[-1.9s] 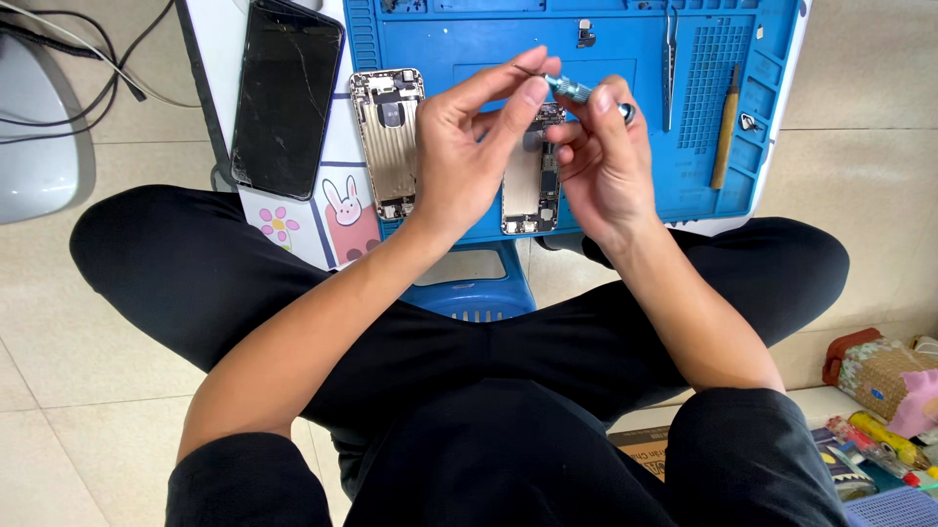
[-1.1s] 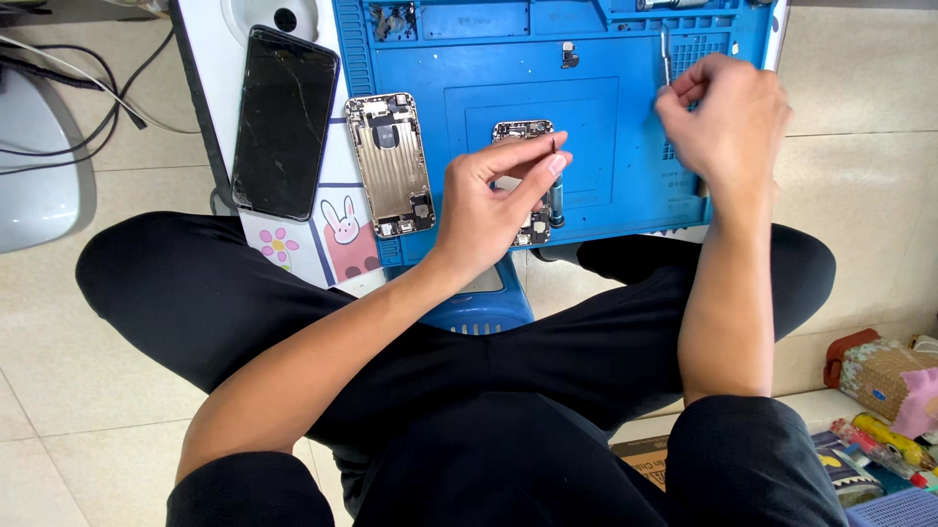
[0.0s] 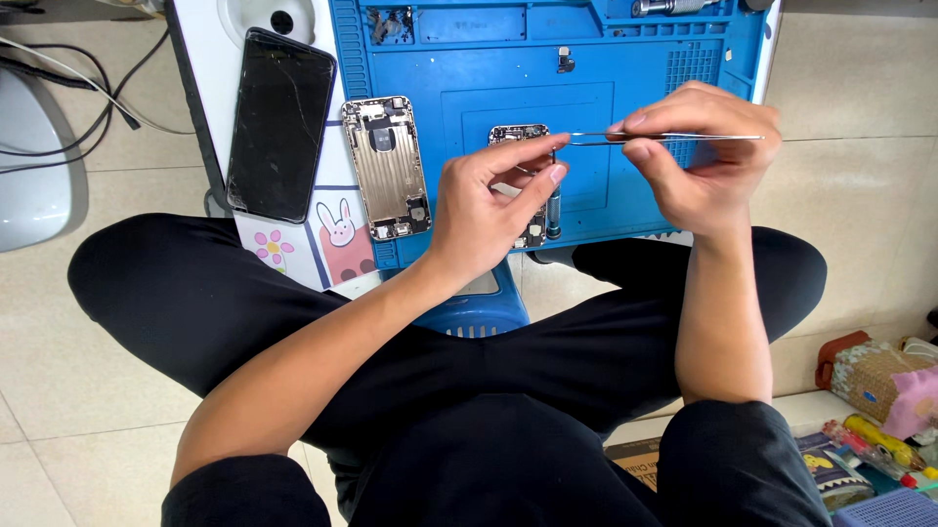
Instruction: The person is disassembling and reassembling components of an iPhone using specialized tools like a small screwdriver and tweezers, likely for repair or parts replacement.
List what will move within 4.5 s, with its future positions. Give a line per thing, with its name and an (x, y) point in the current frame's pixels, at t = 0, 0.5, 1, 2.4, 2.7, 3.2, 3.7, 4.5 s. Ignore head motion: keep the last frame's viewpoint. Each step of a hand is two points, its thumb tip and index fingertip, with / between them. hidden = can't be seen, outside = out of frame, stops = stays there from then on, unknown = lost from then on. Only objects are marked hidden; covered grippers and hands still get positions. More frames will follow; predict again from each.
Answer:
teal precision screwdriver: (554, 209) (553, 210) (551, 211) (539, 220) (540, 219) (540, 221) (555, 263) hidden
curved metal tweezers: (667, 138) (657, 150) (655, 151) (657, 143) (658, 146) (670, 145) (578, 121) (470, 96)
left hand: (560, 172)/(566, 137) (560, 173)/(568, 141) (560, 172)/(567, 142) (555, 171)/(567, 146) (556, 169)/(568, 148) (556, 172)/(566, 148) (590, 219)/(603, 204) (581, 227)/(596, 224)
right hand: (624, 134)/(627, 128) (612, 140)/(620, 143) (609, 142)/(618, 147) (618, 134)/(624, 139) (615, 133)/(624, 144) (629, 135)/(636, 141) (552, 104)/(557, 107) (454, 87)/(457, 88)

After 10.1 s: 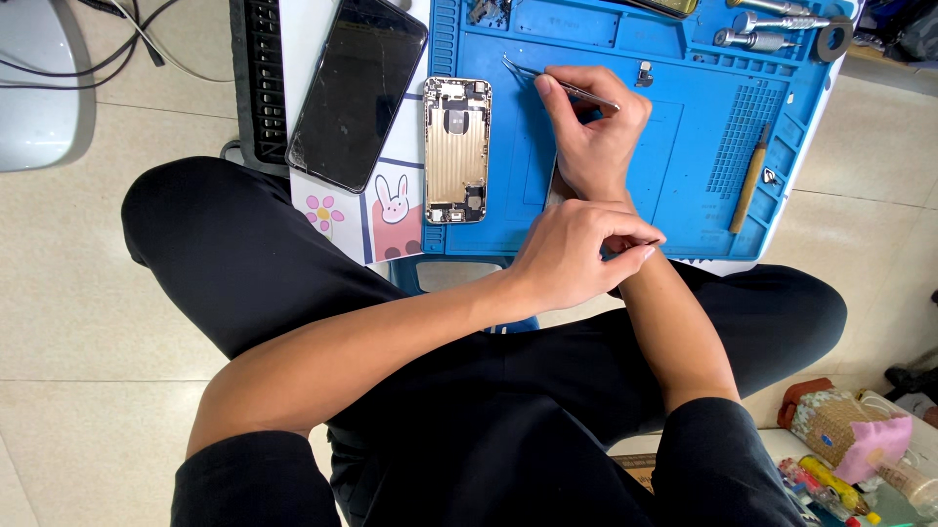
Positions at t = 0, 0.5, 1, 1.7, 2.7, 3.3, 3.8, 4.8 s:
teal precision screwdriver: hidden (634, 247) (630, 218) (646, 108) (716, 123) (657, 129) (627, 133) (640, 134)
curved metal tweezers: (564, 86) (701, 104) (761, 128) (733, 113) stops
left hand: (645, 243)/(661, 242) (659, 250)/(671, 249) (655, 172)/(671, 146) (619, 69)/(614, 53) (561, 183)/(561, 138) (561, 181)/(563, 137) (556, 172)/(573, 137) (561, 177)/(590, 117)
right hand: (545, 77)/(545, 76) (683, 98)/(690, 83) (754, 114)/(769, 94) (720, 143)/(672, 110) (702, 116)/(786, 88) (638, 131)/(683, 114) (617, 134)/(658, 118) (631, 129)/(662, 119)

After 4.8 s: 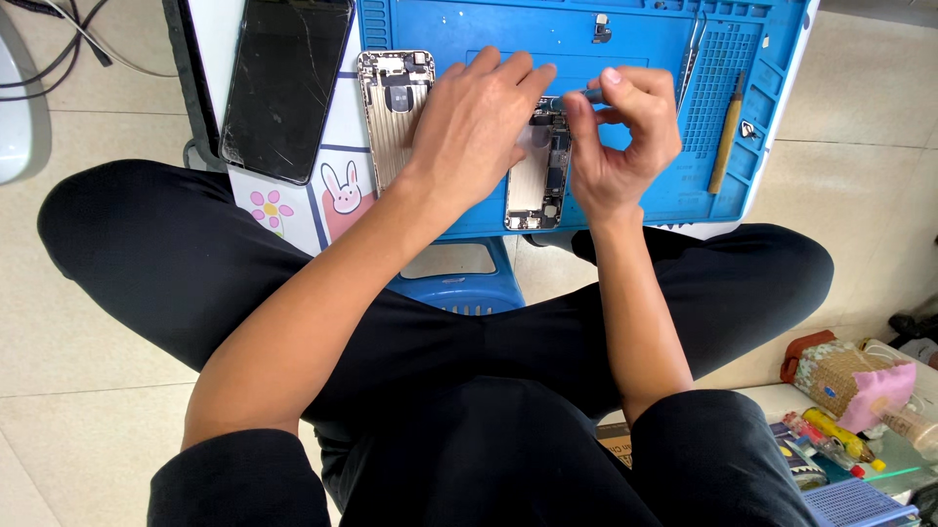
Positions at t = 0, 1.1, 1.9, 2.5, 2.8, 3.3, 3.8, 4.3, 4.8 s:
teal precision screwdriver: (585, 97) (558, 100) (564, 97) (561, 101) (554, 105) (561, 97) (561, 97) (564, 95) (603, 84)
left hand: (519, 149)/(540, 82) (510, 134)/(530, 100) (512, 138)/(530, 98) (513, 139)/(526, 106) (511, 136)/(528, 102) (511, 138)/(526, 105) (512, 135)/(530, 94) (509, 136)/(528, 98) (516, 150)/(527, 102)
right hand: (576, 91)/(605, 77) (567, 95)/(570, 84) (573, 95)/(570, 74) (557, 95)/(574, 76) (544, 108)/(566, 86) (566, 95)/(573, 75) (570, 99)/(574, 74) (565, 98)/(578, 70) (598, 90)/(643, 52)

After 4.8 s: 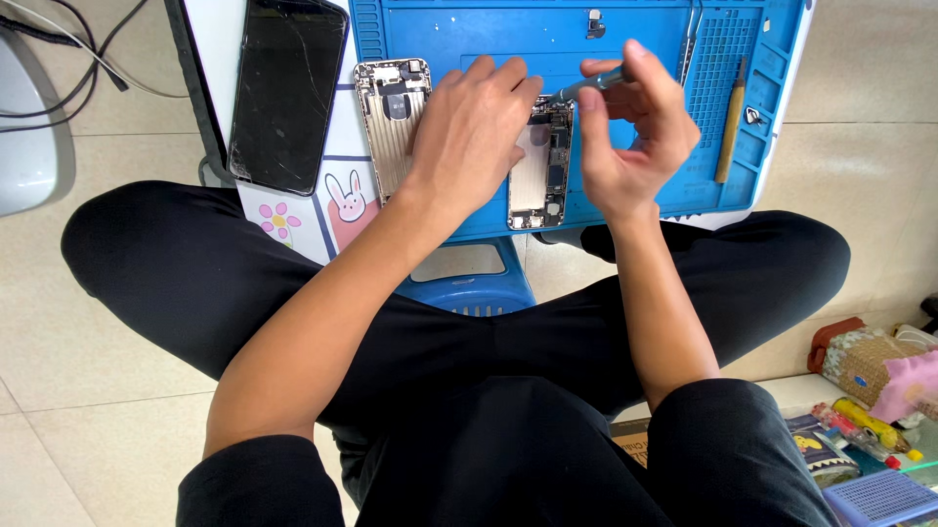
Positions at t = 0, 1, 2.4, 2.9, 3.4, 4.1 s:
teal precision screwdriver: (592, 83) (560, 113) (572, 182) (573, 185) (572, 187) (587, 280)
curved metal tweezers: (689, 56) (691, 49) (720, 124) (684, 133) (681, 130) (555, 83)
left hand: (514, 151)/(522, 104) (558, 69)/(555, 14) (594, 128)/(609, 101) (597, 132)/(613, 108) (596, 133)/(612, 110) (635, 241)/(657, 231)
right hand: (588, 89)/(629, 49) (686, 46)/(702, 35) (698, 117)/(695, 104) (646, 126)/(646, 116) (647, 116)/(646, 116) (524, 68)/(528, 71)

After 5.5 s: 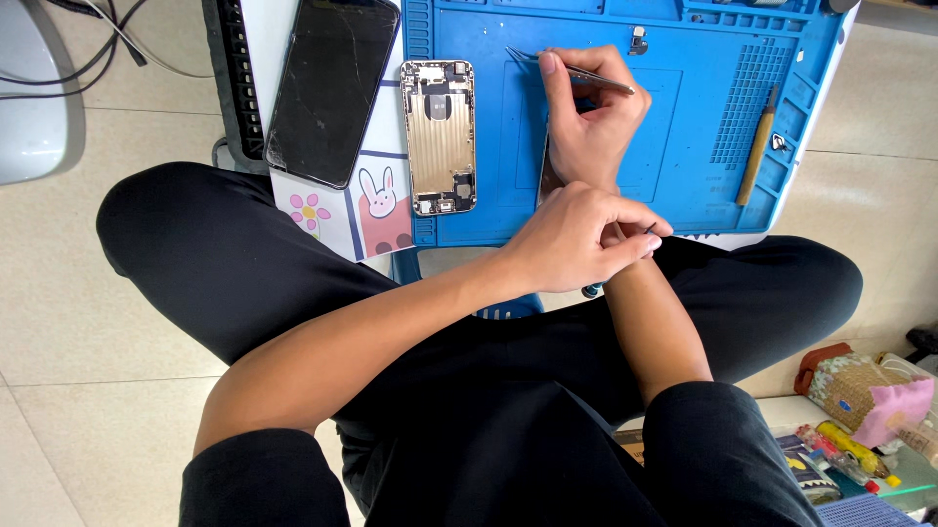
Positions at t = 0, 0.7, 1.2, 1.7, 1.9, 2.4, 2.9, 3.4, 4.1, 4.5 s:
teal precision screwdriver: (592, 288) (590, 288) (590, 287) (589, 287) (593, 286) (639, 239) (643, 170) (728, 124) (624, 107) (620, 107)
curved metal tweezers: (575, 73) (572, 72) (568, 67) (568, 67) (583, 67) (775, 124) (735, 120) stops
left hand: (654, 239)/(667, 237) (654, 240)/(666, 238) (653, 236)/(665, 236) (653, 237)/(665, 235) (656, 237)/(666, 236) (667, 197)/(690, 170) (648, 131)/(666, 99) (652, 122)/(643, 115) (553, 149)/(575, 97) (550, 146)/(564, 106)
right hand: (549, 57)/(553, 63) (547, 57)/(549, 64) (544, 54)/(547, 56) (545, 53)/(548, 58) (561, 50)/(562, 50) (763, 121)/(782, 91) (693, 147)/(685, 126) (761, 127)/(729, 108) (612, 105)/(636, 75) (611, 106)/(635, 76)

